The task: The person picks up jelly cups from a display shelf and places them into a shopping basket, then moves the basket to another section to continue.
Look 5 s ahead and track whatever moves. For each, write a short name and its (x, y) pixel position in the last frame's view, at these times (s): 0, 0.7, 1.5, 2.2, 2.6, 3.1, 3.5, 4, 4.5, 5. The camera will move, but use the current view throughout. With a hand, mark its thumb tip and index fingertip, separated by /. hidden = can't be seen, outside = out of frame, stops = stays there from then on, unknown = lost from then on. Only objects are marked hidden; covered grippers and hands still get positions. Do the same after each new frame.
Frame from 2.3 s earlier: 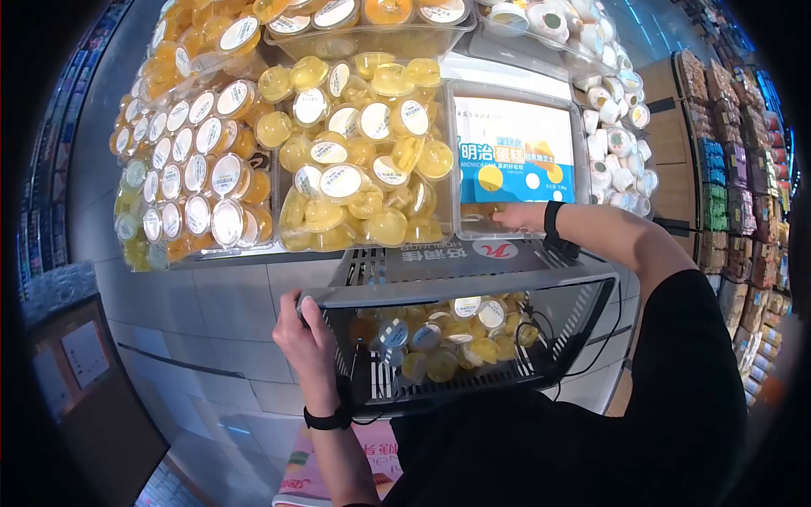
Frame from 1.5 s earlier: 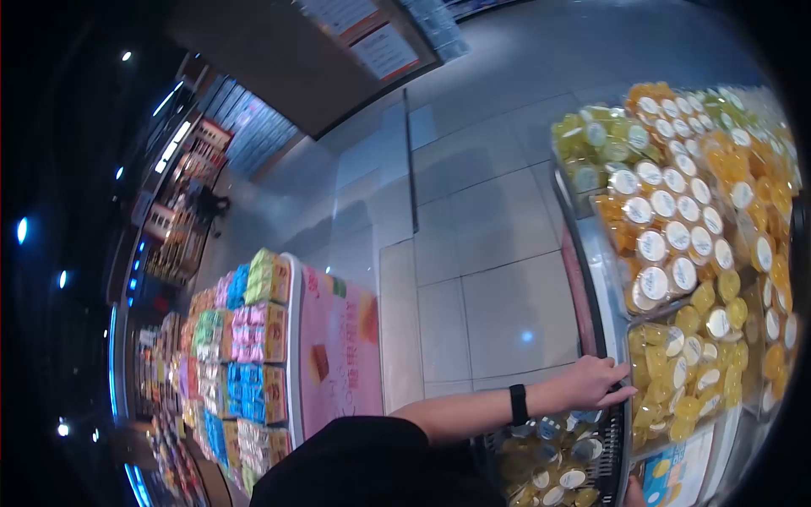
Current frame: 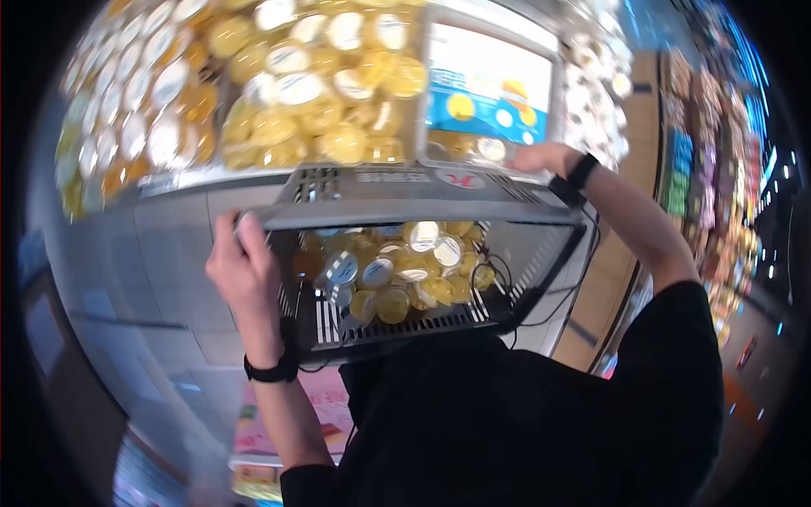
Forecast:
gray shopping basket: (416, 269) (437, 261) (336, 287) (384, 321) (390, 317) (379, 321) (421, 263) stops
yellow jelly cup: (490, 150) (488, 148) hidden hidden hidden hidden (441, 145) stops
left hand: (261, 215)/(258, 214) (253, 217)/(254, 211) (264, 217)/(255, 215) (266, 230)/(259, 246) (267, 224)/(260, 240) (273, 223)/(264, 225) (258, 213)/(258, 215) stops
right hand: (514, 160)/(511, 163) (491, 161)/(481, 147) (483, 149)/(467, 147) (454, 147)/(450, 150) (456, 146)/(451, 148) (442, 147)/(438, 146) (441, 153)/(440, 144) (437, 153)/(430, 152) (442, 156)/(447, 156) (434, 148)/(433, 157)

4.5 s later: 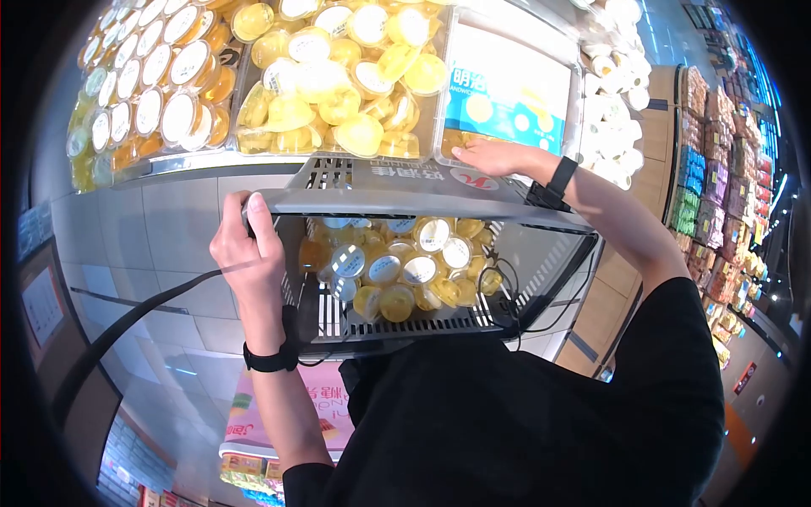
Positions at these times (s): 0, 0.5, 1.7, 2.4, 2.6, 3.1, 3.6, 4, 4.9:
yellow jelly cup: hidden hidden hidden (472, 140) (472, 140) (472, 140) (472, 140) (460, 136) (454, 142)
yellow jelly cup: (456, 144) (456, 145) (459, 147) (498, 150) (498, 150) (483, 147) (476, 149) hidden hidden
right hand: (453, 156)/(458, 157) (445, 147)/(444, 156) (462, 145)/(447, 152) (535, 153)/(532, 151) (513, 155)/(512, 156) (470, 147)/(477, 154) (450, 142)/(462, 151) (452, 155)/(449, 151) (455, 158)/(466, 167)

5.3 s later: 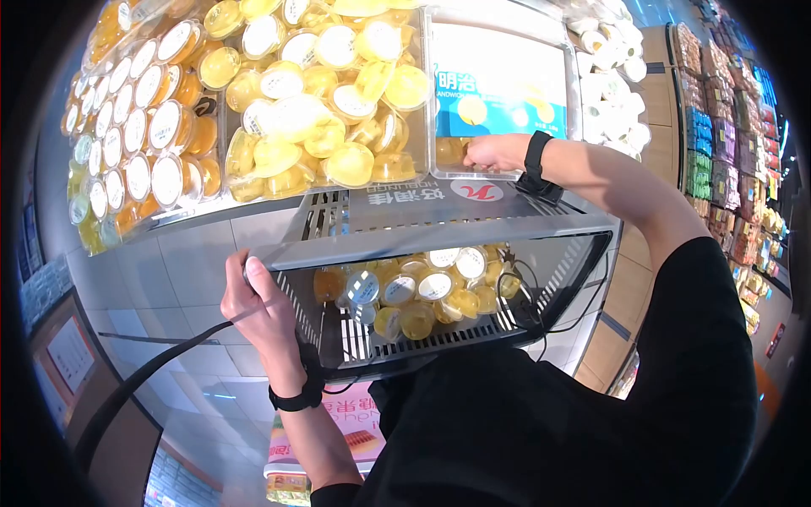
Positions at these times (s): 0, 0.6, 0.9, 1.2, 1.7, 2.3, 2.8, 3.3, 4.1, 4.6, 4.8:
gray shopping basket: (431, 283) (436, 279) (441, 280) (441, 280) (442, 283) (446, 288) (447, 285) (441, 304) (448, 307) (447, 301) (444, 297)
yellow jelly cup: hidden hidden hidden hidden hidden hidden hidden hidden (577, 341) (556, 167) (548, 169)
left hand: (248, 258)/(251, 252) (249, 260)/(251, 254) (249, 259)/(251, 252) (248, 258)/(252, 253) (247, 257)/(254, 256) (246, 257)/(257, 271) (247, 256)/(257, 262) stops
right hand: (461, 163)/(465, 169) (460, 163)/(461, 163) (447, 156)/(444, 168) (448, 151)/(438, 171) (462, 164)/(469, 160) (520, 170)/(515, 156) (515, 169)/(514, 142) (537, 374)/(514, 339) (568, 363)/(564, 327) (556, 179)/(546, 154) (555, 178)/(535, 154)

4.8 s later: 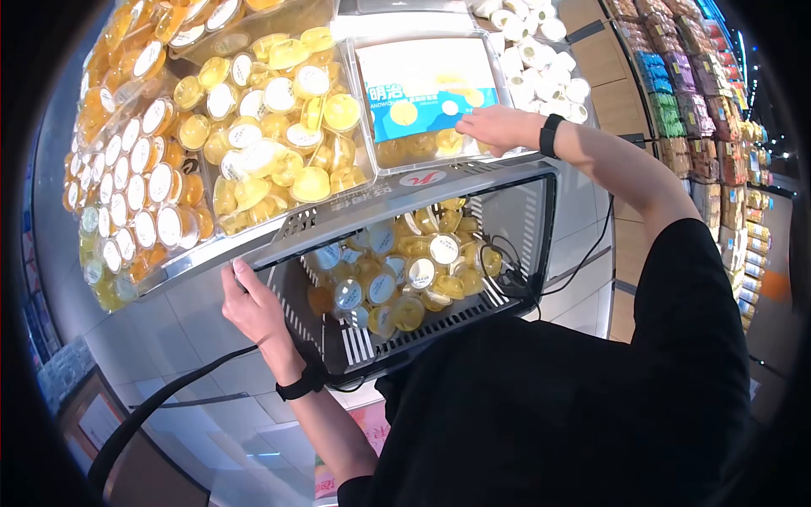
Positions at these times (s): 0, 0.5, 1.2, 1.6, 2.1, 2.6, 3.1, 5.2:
gray shopping basket: (405, 270) (414, 254) (419, 254) (418, 256) (416, 252) (415, 251) (417, 250) (405, 270)
yellow jelly cup: (485, 143) (512, 128) (489, 134) (479, 138) stops
right hand: (494, 149)/(469, 134) (507, 141)/(515, 112) (484, 143)/(499, 131) (488, 143)/(485, 137) (482, 143)/(483, 137) (483, 149)/(485, 146) (482, 144)/(485, 146) (525, 266)/(535, 258)

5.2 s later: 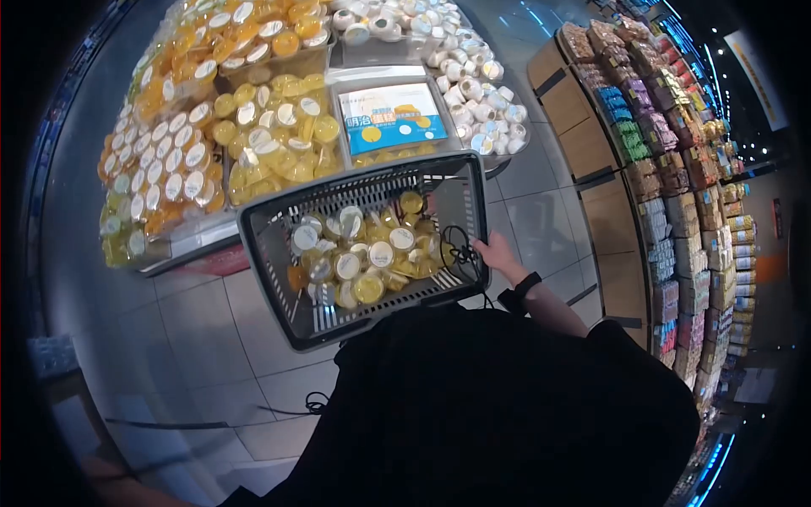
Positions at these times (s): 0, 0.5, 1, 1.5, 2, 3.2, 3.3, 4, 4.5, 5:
gray shopping basket: (367, 250) (369, 240) (371, 227) (367, 237) (366, 237) stops
yellow jelly cup: (402, 238) (402, 238) (402, 238) (404, 240) (421, 120) (370, 157) stops
yellow jelly cup: hidden hidden hidden hidden hidden (374, 231) (374, 231) (381, 249) (410, 128) (391, 152)

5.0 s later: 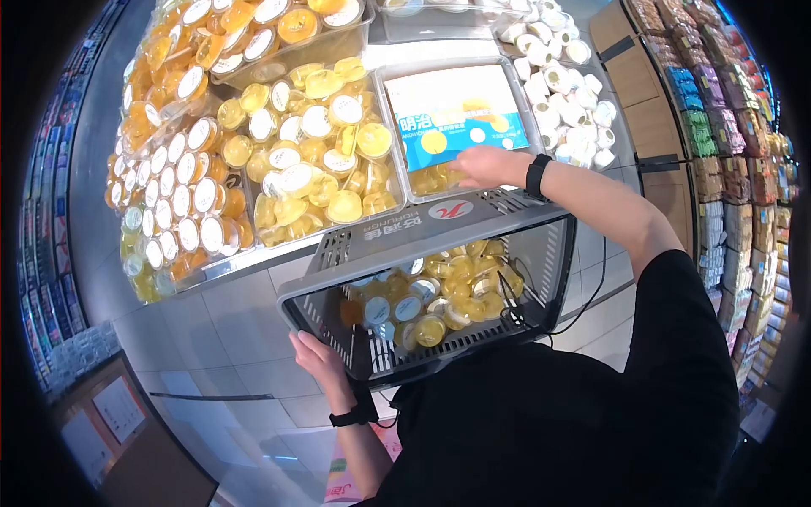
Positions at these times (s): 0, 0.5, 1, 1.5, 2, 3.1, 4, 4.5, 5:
gray shopping basket: (428, 289) (429, 290) (431, 296) (431, 295) (432, 297) (434, 288) (437, 299) (444, 290) (450, 290)
yellow jelly cup: hidden hidden hidden (476, 233) (489, 265) (490, 170) hidden hidden hidden
right hand: (465, 183)/(457, 169) (470, 169)/(468, 163) (475, 281)/(473, 265) (469, 230)/(482, 222) (503, 243)/(482, 240) (495, 180)/(482, 165) (467, 312)/(459, 277) (453, 316)/(449, 295) (467, 328)/(465, 320)

